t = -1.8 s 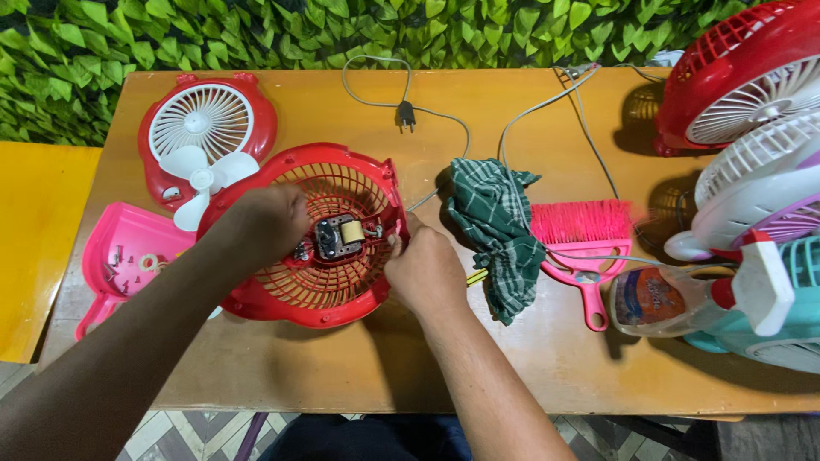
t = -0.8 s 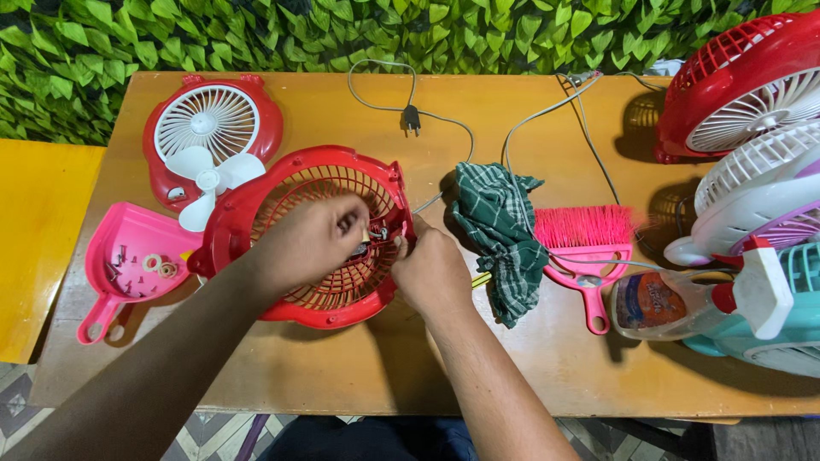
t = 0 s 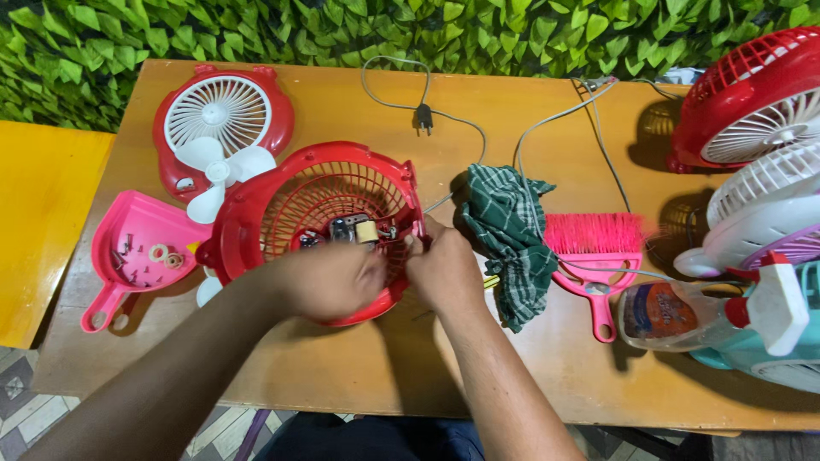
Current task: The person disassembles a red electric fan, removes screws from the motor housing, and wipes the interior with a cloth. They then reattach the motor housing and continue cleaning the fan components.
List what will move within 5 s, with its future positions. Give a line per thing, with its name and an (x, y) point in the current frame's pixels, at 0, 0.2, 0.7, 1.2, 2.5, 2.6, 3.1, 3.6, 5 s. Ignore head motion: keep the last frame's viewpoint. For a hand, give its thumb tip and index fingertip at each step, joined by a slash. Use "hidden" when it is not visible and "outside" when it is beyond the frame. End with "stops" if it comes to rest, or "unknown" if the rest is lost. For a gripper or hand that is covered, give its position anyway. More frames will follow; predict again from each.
left hand: (368, 284)/(354, 293) (305, 249)/(300, 252) (398, 276)/(398, 275) (349, 167)/(346, 168) (267, 261)/(234, 234) (268, 260)/(243, 242) (267, 263)/(237, 242) (268, 269)/(247, 268) (269, 274)/(253, 280)
right hand: (411, 238)/(410, 226) (416, 239)/(415, 225) (415, 239)/(414, 227) (417, 239)/(419, 222) (354, 256)/(363, 252) (339, 256)/(347, 247) (354, 248)/(368, 251) (353, 258)/(355, 258) (372, 222)/(372, 216)

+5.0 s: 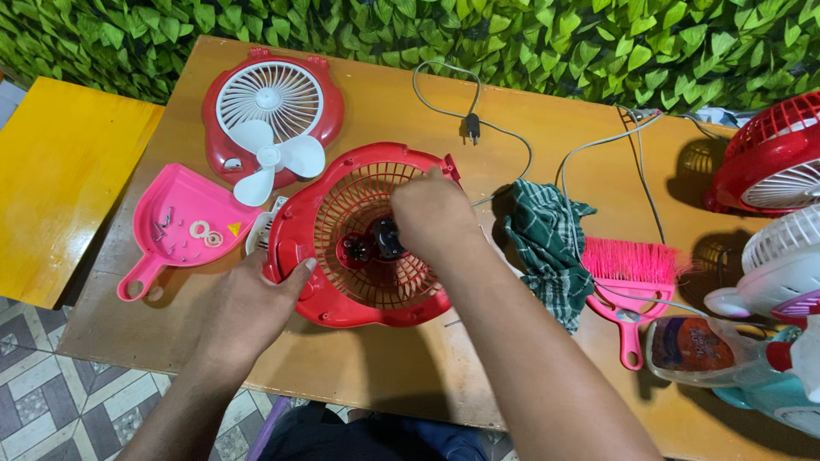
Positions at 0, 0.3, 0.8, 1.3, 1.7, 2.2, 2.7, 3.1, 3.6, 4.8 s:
left hand: (309, 266)/(287, 270) (308, 267)/(280, 276) (310, 265)/(281, 276) (307, 267)/(281, 276) (308, 266)/(286, 274) (309, 267)/(289, 271) (305, 264)/(286, 270) (304, 265)/(279, 270) (364, 297)/(357, 294) (417, 244)/(417, 247)
right hand: (414, 225)/(413, 218) (390, 248)/(395, 242) (389, 232)/(389, 224) (399, 199)/(395, 192) (434, 250)/(441, 253) (454, 204)/(463, 195) (351, 180)/(354, 191) (442, 177)/(444, 184) (396, 343)/(399, 335) (415, 240)/(408, 211)

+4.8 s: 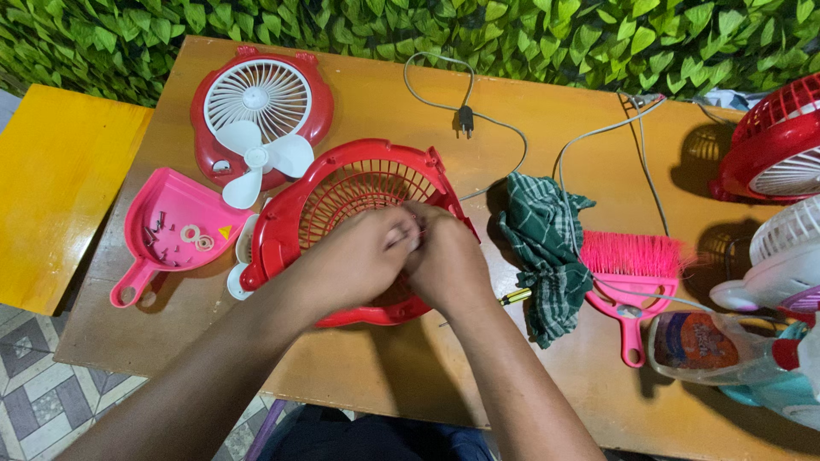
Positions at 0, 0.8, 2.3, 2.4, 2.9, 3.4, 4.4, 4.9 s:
left hand: (406, 243)/(408, 245) (293, 177)/(293, 178) (232, 351)/(230, 334) (236, 357)/(236, 336) (290, 263)/(222, 230) (295, 260)/(239, 227) (292, 266)/(239, 228) (289, 267)/(242, 241)
right hand: (405, 239)/(398, 209) (364, 220)/(361, 218) (189, 323)/(187, 285) (271, 280)/(276, 239) (378, 229)/(374, 219) (380, 215)/(381, 211) (353, 211)/(362, 205) (378, 209)/(382, 204)

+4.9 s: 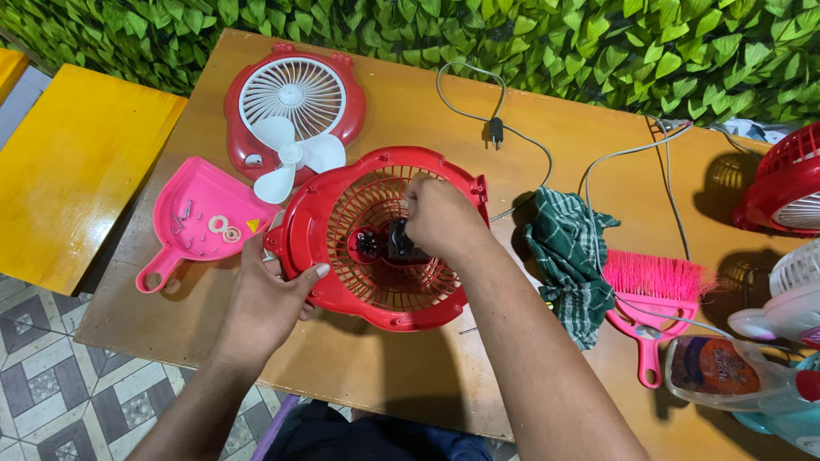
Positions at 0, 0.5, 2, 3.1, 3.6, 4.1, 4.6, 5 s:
red fan housing with motor: (382, 238) (381, 237) (387, 232) (390, 232) (392, 234) (395, 244) (395, 252) (397, 251)
green checkered cloth: (570, 261) (570, 261) (570, 261) (580, 249) (620, 248) (484, 283) (434, 280) (388, 297)
left hand: (323, 265)/(276, 236) (326, 264)/(272, 233) (412, 262)/(407, 221) (237, 317)/(243, 300) (332, 275)/(335, 276) (335, 286)/(350, 289) (328, 288)/(344, 284) (329, 289)/(345, 281)
right hand: (411, 213)/(413, 207) (404, 204)/(397, 199) outside (561, 299)/(597, 272) (632, 246)/(656, 252) (395, 323)/(402, 290) (407, 317)/(429, 298) (372, 307)/(375, 292)

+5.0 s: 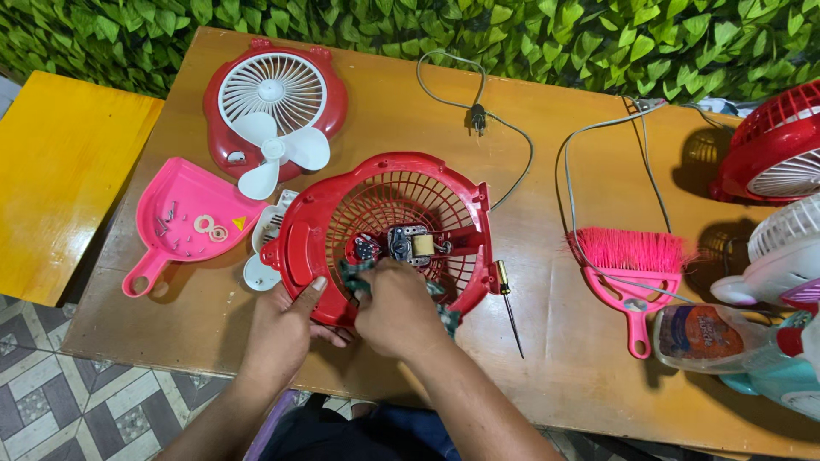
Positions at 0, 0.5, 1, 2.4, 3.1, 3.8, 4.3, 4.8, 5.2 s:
red fan housing with motor: (384, 241) (382, 245) (376, 252) (383, 253) (389, 257) (391, 250) (385, 258) (381, 264) (379, 254)
green checkered cloth: (378, 284) (341, 267) (423, 180) (305, 251) (306, 248) (328, 233) (373, 202) (377, 193) (414, 180)
left hand: (318, 280)/(333, 271) (313, 281)/(333, 284) (315, 282)/(331, 283) (299, 302)/(311, 275) (302, 295)/(323, 280) (305, 307)/(328, 293) stops
right hand: (362, 295)/(364, 280) (363, 276)/(352, 258) (403, 218)/(402, 214) (302, 300)/(316, 284) (303, 283)/(315, 251) (317, 252)/(314, 237) (369, 222)/(375, 205) (385, 206)/(380, 185) (424, 212)/(424, 193)

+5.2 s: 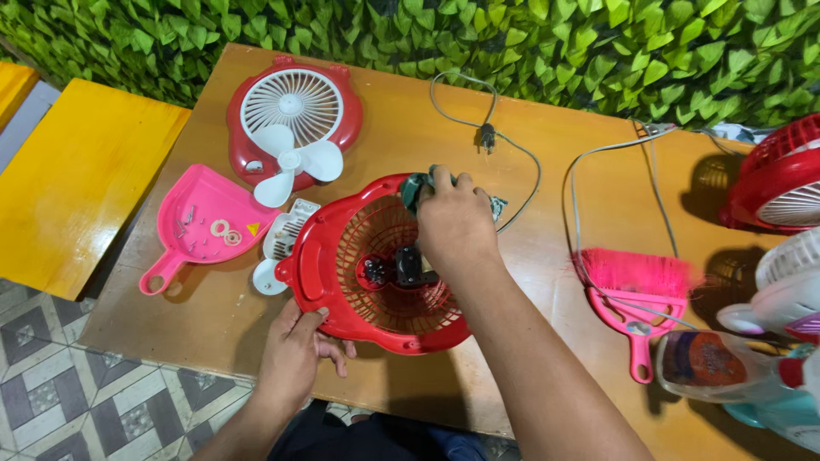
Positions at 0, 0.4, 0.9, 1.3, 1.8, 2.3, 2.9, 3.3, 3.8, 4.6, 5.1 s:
red fan housing with motor: (391, 265) (396, 270) (398, 268) (400, 267) (401, 268) (393, 265) (410, 284) (425, 282) stops
green checkered cloth: (429, 195) (467, 221) (470, 283) (490, 291) (463, 330) (523, 248) (465, 267) (380, 293) (424, 366) (349, 286) (387, 327)
left hand: (322, 310)/(337, 299) (324, 309)/(341, 300) (345, 292)/(350, 281) (345, 299)/(357, 292) (347, 304)/(361, 299) (347, 306)/(359, 306) (362, 313)/(373, 311) (363, 324)/(378, 311) (363, 319)/(376, 313) (312, 300)/(343, 301) (325, 304)/(346, 312)
right hand: (437, 226)/(438, 208) (475, 227)/(485, 218) (484, 278)/(500, 283) (486, 320)/(502, 310) (463, 350)/(476, 343) (469, 274)/(472, 261) (478, 299)/(484, 283) (383, 312)/(382, 304) (430, 350)/(447, 339) (340, 346)/(337, 312) (389, 373)/(393, 329)

